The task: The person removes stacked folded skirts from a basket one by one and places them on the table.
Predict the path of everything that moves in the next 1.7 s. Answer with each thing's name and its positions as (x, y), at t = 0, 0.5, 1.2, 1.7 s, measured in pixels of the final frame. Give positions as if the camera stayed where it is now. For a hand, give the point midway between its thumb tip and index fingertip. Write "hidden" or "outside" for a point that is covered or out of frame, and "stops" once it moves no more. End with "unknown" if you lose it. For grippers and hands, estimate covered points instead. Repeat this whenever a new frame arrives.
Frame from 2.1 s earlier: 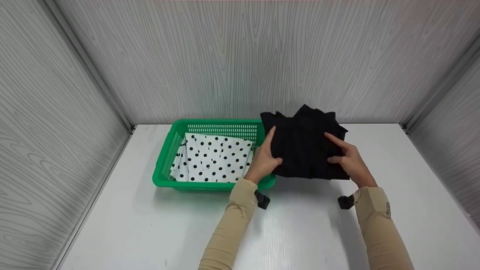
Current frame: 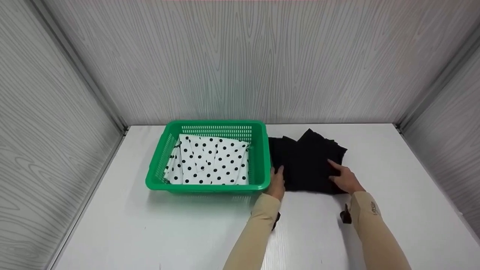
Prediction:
left hand: (278, 165) (281, 169) (284, 161) (234, 146)
right hand: (325, 165) (327, 165) (312, 137) (277, 134)

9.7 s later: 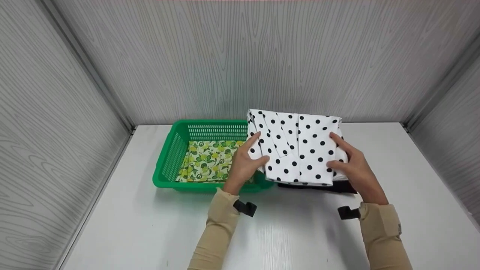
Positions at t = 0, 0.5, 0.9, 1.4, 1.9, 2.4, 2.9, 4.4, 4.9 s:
folded black skirt: (317, 187) (317, 187) (317, 187) (317, 187) (317, 187) (311, 152) (310, 147) stops
folded white polka-dot skirt: (295, 148) (317, 163) (324, 181) (328, 209) (323, 219) (319, 208) (316, 200) stops
left hand: (261, 140) (280, 155) (291, 173) (297, 201) (294, 212) (287, 204) (285, 198) (250, 171) (221, 154)
right hand: (325, 145) (347, 162) (355, 180) (356, 202) (351, 210) (346, 202) (343, 195) (300, 156) (272, 145)

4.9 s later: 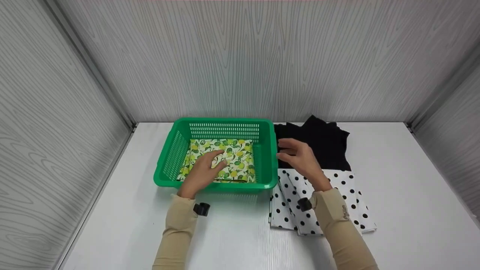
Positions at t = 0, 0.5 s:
left hand: (223, 153) (207, 148)
right hand: (275, 145) (254, 143)

